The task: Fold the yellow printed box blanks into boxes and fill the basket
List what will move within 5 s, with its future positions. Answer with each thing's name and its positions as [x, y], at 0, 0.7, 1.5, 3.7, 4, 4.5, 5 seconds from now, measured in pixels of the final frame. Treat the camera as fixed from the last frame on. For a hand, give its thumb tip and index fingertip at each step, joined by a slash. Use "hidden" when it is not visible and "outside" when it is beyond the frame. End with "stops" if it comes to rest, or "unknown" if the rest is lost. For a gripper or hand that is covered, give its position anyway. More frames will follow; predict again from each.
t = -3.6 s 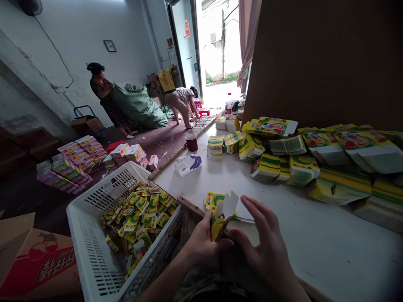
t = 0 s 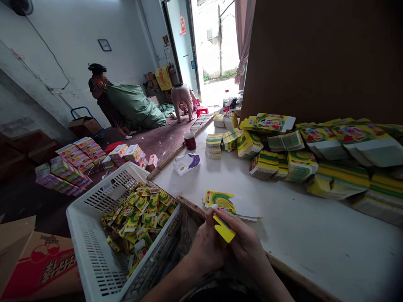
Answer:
yellow printed box: [225, 203] [225, 203] [225, 203] [201, 222] [216, 216] [222, 223] [235, 237]
right hand: [226, 228]/[215, 211] [230, 225]/[224, 201] [227, 233]/[216, 216] [206, 243]/[209, 225] [224, 225]/[223, 224] [229, 236]/[221, 231] [231, 225]/[224, 208]

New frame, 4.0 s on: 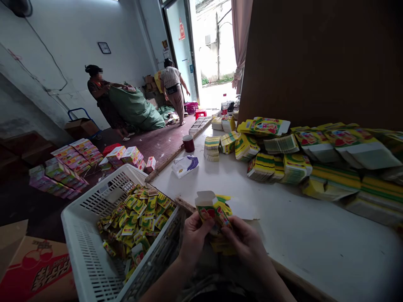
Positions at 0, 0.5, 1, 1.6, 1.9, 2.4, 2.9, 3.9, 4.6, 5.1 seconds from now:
yellow printed box: [214, 217] [220, 225] [233, 238] [223, 233] [219, 228] [214, 216] hidden hidden hidden hidden
yellow printed box: [227, 204] [227, 204] [227, 204] [227, 204] [227, 204] [227, 204] [222, 204] [217, 218] [230, 232] [225, 236]
left hand: [214, 219]/[216, 214] [224, 254]/[216, 210] [234, 260]/[226, 220] [227, 245]/[219, 214] [220, 243]/[216, 218] [213, 225]/[205, 208] [196, 207]/[197, 204] [208, 218]/[210, 208] [212, 219]/[217, 215] [229, 267]/[224, 220]
right hand: [222, 227]/[221, 226] [228, 238]/[219, 232] [230, 226]/[222, 210] [227, 235]/[219, 211] [228, 235]/[220, 212] [228, 225]/[228, 203] [230, 213]/[225, 205] [219, 230]/[217, 222] [227, 232]/[232, 237] [224, 245]/[215, 234]

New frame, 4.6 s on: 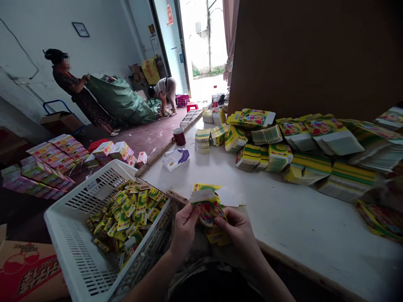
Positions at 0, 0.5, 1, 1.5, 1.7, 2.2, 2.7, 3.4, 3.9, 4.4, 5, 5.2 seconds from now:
yellow printed box: [210, 214] [208, 220] [220, 223] [210, 221] [206, 216] [208, 217] hidden hidden hidden hidden hidden hidden
yellow printed box: [215, 191] [215, 191] [215, 191] [215, 191] [215, 191] [215, 191] [210, 193] [212, 190] [189, 209] [203, 209] [207, 216] [211, 214]
left hand: [201, 208]/[206, 204] [216, 249]/[212, 208] [222, 243]/[216, 208] [217, 236]/[214, 207] [213, 230]/[206, 206] [213, 230]/[206, 206] [164, 195]/[171, 191] [201, 206]/[203, 211] [181, 200]/[192, 201] [198, 207]/[197, 201] [213, 237]/[205, 201] [219, 235]/[207, 207]
right hand: [215, 218]/[220, 223] [212, 230]/[204, 221] [216, 213]/[207, 205] [215, 225]/[207, 203] [212, 227]/[205, 203] [211, 225]/[207, 203] [220, 204]/[213, 193] [220, 202]/[220, 197] [197, 236]/[203, 230] [207, 216]/[209, 214] [212, 226]/[205, 224] [218, 217]/[225, 195]

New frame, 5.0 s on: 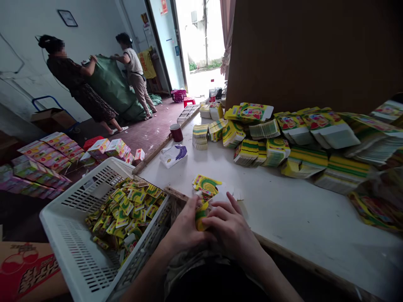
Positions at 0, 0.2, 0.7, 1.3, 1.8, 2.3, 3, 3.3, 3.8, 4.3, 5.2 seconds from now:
yellow printed box: [205, 213] [209, 210] [213, 217] [205, 210] [205, 222] [209, 223] [151, 243] [129, 251] stops
yellow printed box: [210, 186] [210, 186] [210, 186] [210, 186] [210, 186] [210, 186] [210, 187] [207, 185] [192, 208] [200, 207] [212, 212]
left hand: [212, 233]/[203, 197] [217, 230]/[205, 203] [214, 230]/[212, 209] [209, 221]/[200, 202] [211, 239]/[209, 223] [211, 241]/[210, 224] [154, 192]/[170, 187] [174, 193]/[185, 192] [191, 197]/[199, 197] unknown
right hand: [210, 222]/[203, 220] [216, 213]/[223, 191] [209, 219]/[206, 194] [212, 217]/[202, 207] [214, 227]/[208, 228] [213, 229]/[207, 228] [217, 197]/[213, 190] [218, 197]/[213, 189] [202, 225]/[205, 208] [202, 221]/[203, 214] [219, 217]/[227, 192]

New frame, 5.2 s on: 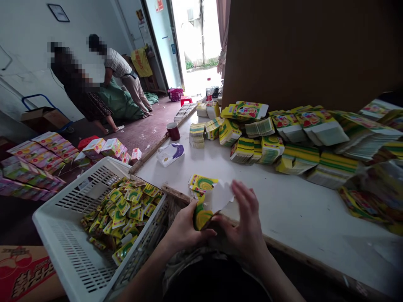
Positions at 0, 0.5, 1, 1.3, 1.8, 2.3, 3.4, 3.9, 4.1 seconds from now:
yellow printed box: [209, 206] [219, 217] [210, 213] [209, 210] [207, 213] hidden hidden hidden hidden
yellow printed box: [203, 185] [203, 185] [203, 185] [203, 185] [203, 185] [206, 185] [187, 209] [204, 199] [202, 221]
left hand: [216, 235]/[211, 204] [220, 237]/[213, 202] [215, 234]/[213, 203] [208, 224]/[207, 201] [208, 228]/[207, 207] [167, 189]/[173, 186] unknown
right hand: [217, 213]/[225, 189] [215, 207]/[205, 197] [209, 219]/[204, 195] [212, 214]/[211, 188] [210, 221]/[205, 203] [215, 195]/[211, 187] [187, 233]/[193, 213] [212, 208]/[209, 211] [217, 218]/[209, 221]

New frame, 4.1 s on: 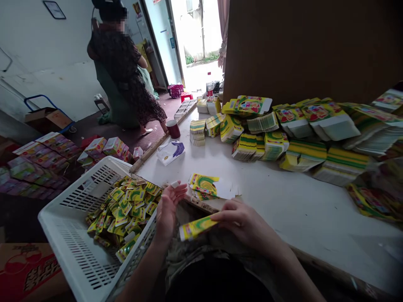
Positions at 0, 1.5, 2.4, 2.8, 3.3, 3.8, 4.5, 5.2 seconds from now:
yellow printed box: [199, 226] [211, 219] [209, 217] [157, 196] hidden hidden hidden hidden
yellow printed box: [210, 186] [210, 186] [210, 186] [210, 186] [207, 185] [204, 185] [204, 186] [219, 182]
left hand: [170, 196]/[182, 183] [216, 232]/[212, 206] [210, 231]/[210, 210] [154, 195]/[169, 185] [200, 199]/[203, 195] [205, 203]/[207, 201] [206, 203]/[205, 196] [207, 203]/[205, 193]
right hand: [218, 218]/[209, 221] [210, 229]/[202, 221] [211, 223]/[207, 214] [212, 198]/[214, 181] [219, 195]/[212, 187] [219, 195]/[212, 188] [219, 196]/[215, 189] [232, 196]/[228, 192]

